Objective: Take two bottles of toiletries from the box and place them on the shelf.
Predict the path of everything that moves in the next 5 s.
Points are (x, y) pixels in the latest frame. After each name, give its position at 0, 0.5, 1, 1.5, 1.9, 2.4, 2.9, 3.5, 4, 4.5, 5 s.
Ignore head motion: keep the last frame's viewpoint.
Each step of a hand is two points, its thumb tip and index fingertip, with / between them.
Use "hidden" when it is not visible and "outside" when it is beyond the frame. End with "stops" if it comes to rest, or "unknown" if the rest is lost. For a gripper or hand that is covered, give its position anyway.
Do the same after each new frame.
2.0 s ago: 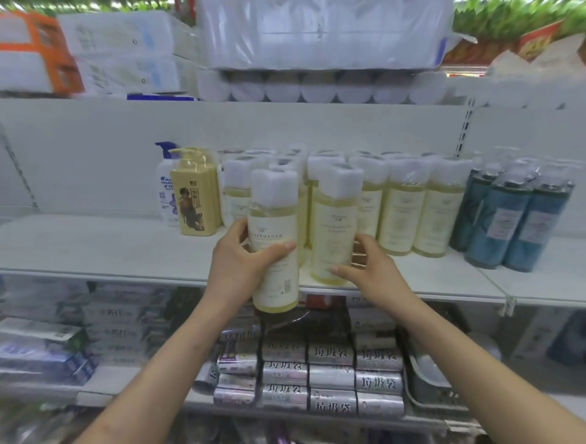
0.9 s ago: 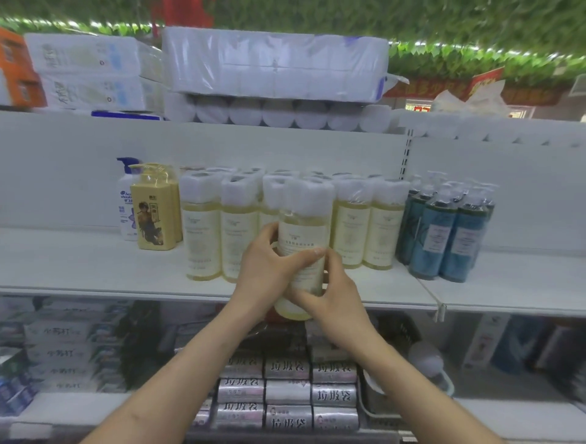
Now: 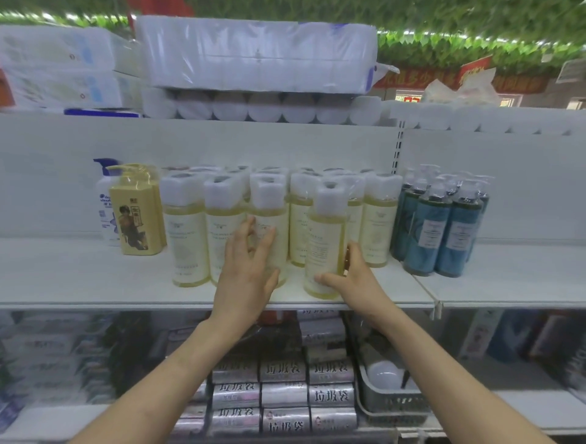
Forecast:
yellow toiletry bottle with white cap: (326, 241) (322, 238) (315, 237) (308, 232) (307, 230) (306, 243) stops
left hand: (274, 272)/(269, 230) (264, 272)/(268, 230) (266, 274)/(266, 226) (264, 273)/(261, 227) (263, 273)/(261, 227) (322, 331)/(318, 289) outside outside outside outside outside
right hand: (316, 277)/(334, 244) (316, 274)/(328, 242) (303, 274)/(322, 245) (291, 270)/(319, 249) (290, 270)/(318, 249) (347, 341)/(360, 305) outside outside outside outside outside

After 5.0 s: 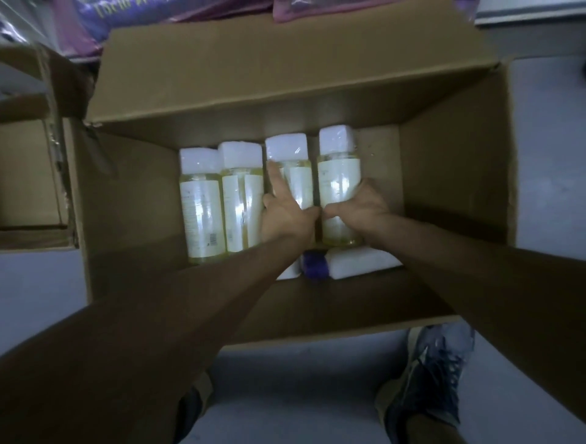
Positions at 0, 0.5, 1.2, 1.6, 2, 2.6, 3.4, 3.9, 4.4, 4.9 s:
yellow toiletry bottle with white cap: (340, 186) (349, 206) hidden hidden hidden hidden hidden hidden hidden hidden
yellow toiletry bottle with white cap: (291, 188) (277, 212) hidden hidden hidden hidden hidden hidden hidden hidden
left hand: (319, 206)/(266, 164) (303, 221)/(257, 201) unknown
right hand: (320, 214)/(350, 188) (327, 243)/(368, 205) unknown

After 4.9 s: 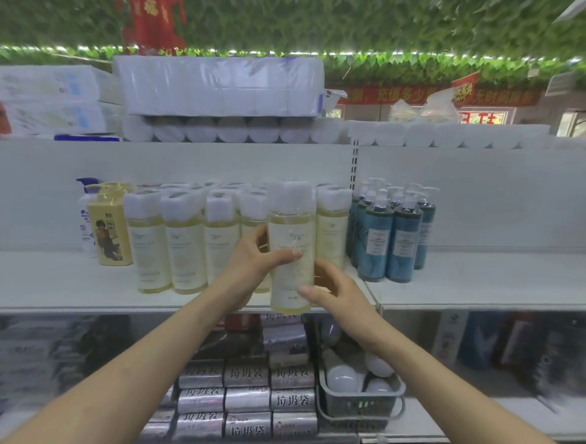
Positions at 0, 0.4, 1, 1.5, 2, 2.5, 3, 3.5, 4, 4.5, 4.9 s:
yellow toiletry bottle with white cap: (292, 247) (350, 242) (344, 249) (338, 244) (334, 240) (333, 238) hidden hidden hidden hidden hidden
left hand: (300, 251)/(291, 228) (340, 252)/(327, 220) (307, 289)/(310, 256) (318, 293)/(322, 250) (302, 285)/(302, 246) (305, 285)/(301, 245) (387, 367)/(383, 319) outside outside outside outside
right hand: (298, 285)/(302, 260) (336, 282)/(349, 254) (339, 286)/(351, 257) (334, 281)/(343, 252) (329, 277)/(340, 251) (329, 284)/(343, 259) (418, 375)/(424, 336) outside outside outside outside

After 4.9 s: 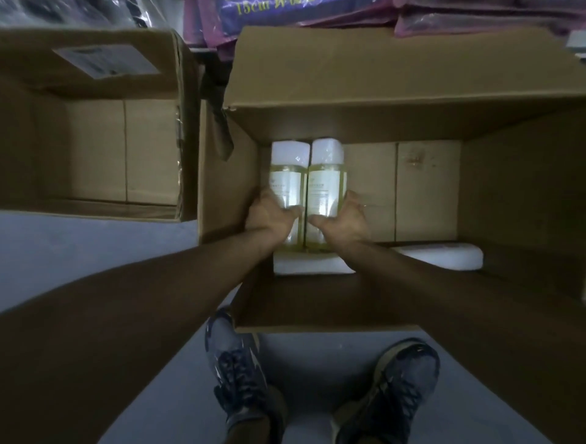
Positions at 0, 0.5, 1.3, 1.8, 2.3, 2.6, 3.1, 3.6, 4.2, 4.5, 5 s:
yellow toiletry bottle with white cap: (325, 192) (334, 195) (419, 235) hidden hidden hidden hidden hidden hidden hidden hidden
yellow toiletry bottle with white cap: (287, 193) (294, 197) (286, 236) hidden hidden hidden hidden hidden hidden hidden hidden
left hand: (300, 204)/(272, 192) (314, 208)/(283, 197) (349, 280)/(254, 234) unknown
right hand: (309, 217)/(339, 198) (317, 214)/(346, 201) (372, 310)/(426, 245) unknown

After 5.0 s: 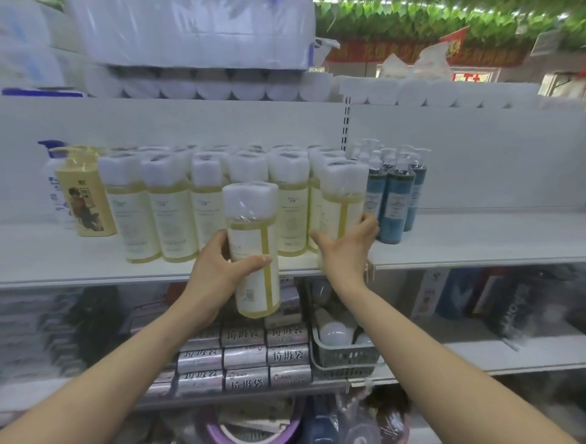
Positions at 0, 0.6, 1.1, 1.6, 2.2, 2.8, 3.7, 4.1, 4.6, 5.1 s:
yellow toiletry bottle with white cap: (254, 250) (257, 249) (263, 257) (254, 259) (275, 253) (282, 221) (276, 226) (289, 221) (292, 222) (296, 219)
left hand: (269, 256)/(251, 233) (272, 253)/(255, 229) (277, 259)/(260, 234) (266, 260)/(249, 236) (283, 247)/(267, 228) (297, 244)/(275, 211) (295, 234)/(277, 208) (305, 228)/(284, 201) (300, 257)/(282, 222) (302, 251)/(288, 220)
right hand: (309, 233)/(353, 217) (317, 245)/(350, 221) (319, 247)/(348, 231) (312, 247)/(351, 234) (310, 262)/(329, 236) (260, 268)/(303, 237) (276, 266)/(300, 230) (334, 257)/(361, 229) stops

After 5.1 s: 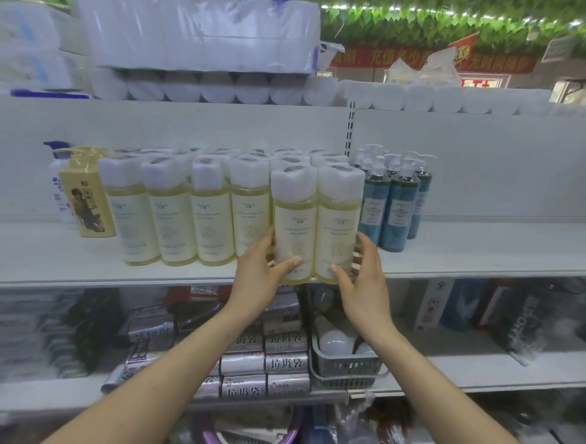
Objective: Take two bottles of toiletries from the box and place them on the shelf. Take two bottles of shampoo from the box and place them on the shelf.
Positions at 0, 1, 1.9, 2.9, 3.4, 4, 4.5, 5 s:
left hand: (301, 257)/(288, 224) (301, 252)/(288, 227) (299, 250)/(268, 220) outside outside outside/(183, 381) outside outside
right hand: (334, 265)/(359, 233) (338, 264)/(356, 236) (332, 270)/(349, 238) outside (8, 310)/(21, 265) outside/(237, 402) outside outside

